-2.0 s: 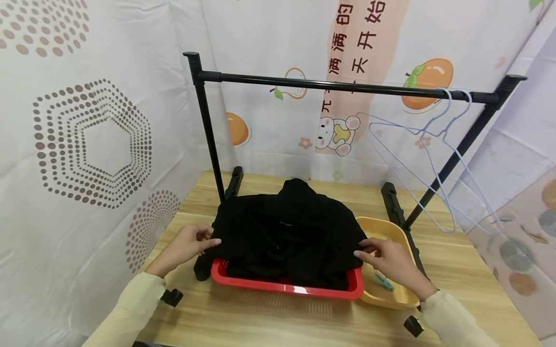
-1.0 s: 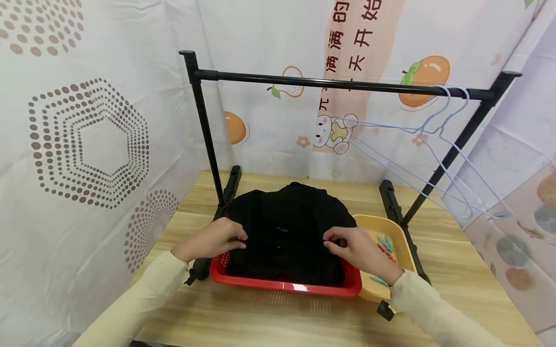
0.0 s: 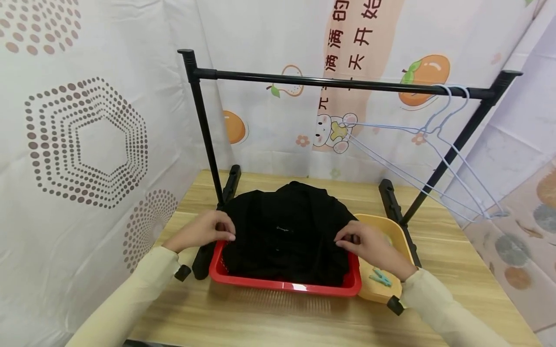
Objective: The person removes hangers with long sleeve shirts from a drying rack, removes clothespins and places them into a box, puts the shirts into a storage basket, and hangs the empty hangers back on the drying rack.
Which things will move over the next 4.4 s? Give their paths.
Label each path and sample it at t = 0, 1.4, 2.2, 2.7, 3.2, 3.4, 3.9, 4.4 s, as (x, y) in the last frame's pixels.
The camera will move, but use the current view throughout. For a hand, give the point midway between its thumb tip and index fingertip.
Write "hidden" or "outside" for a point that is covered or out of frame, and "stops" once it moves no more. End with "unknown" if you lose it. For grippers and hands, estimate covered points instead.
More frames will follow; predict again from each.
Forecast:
left hand: (230, 239) (229, 195) (253, 208) (245, 242) (241, 234) (240, 221) (237, 200) (245, 201)
right hand: (337, 246) (349, 213) (326, 207) (320, 257) (321, 258) (324, 249) (339, 211) (343, 211)

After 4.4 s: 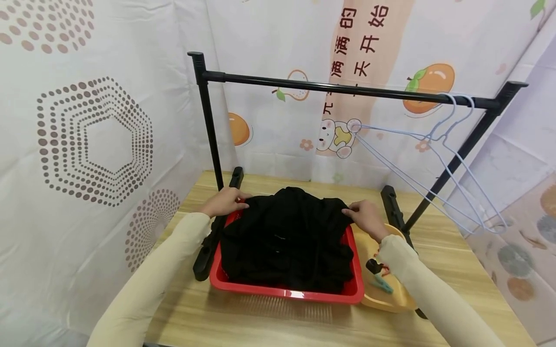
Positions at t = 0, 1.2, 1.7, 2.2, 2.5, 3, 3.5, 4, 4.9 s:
left hand: (248, 203) (243, 223) (248, 251) (244, 204) (253, 199) (254, 201) (253, 191) (246, 250) (246, 224)
right hand: (345, 216) (324, 247) (321, 270) (331, 211) (326, 208) (326, 208) (326, 198) (334, 267) (334, 241)

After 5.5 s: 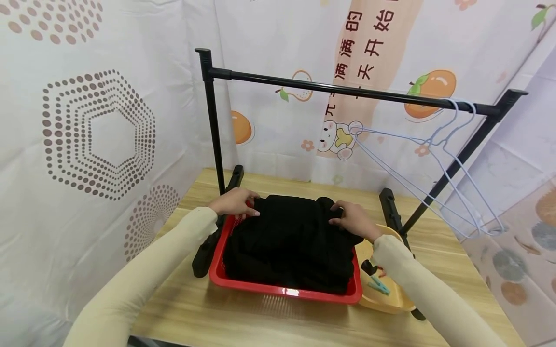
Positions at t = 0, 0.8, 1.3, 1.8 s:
black long sleeve shirt: (291, 245) (291, 243) (289, 246) (287, 256)
left hand: (257, 205) (252, 202) (239, 227) (235, 272)
right hand: (330, 216) (337, 211) (338, 240) (338, 283)

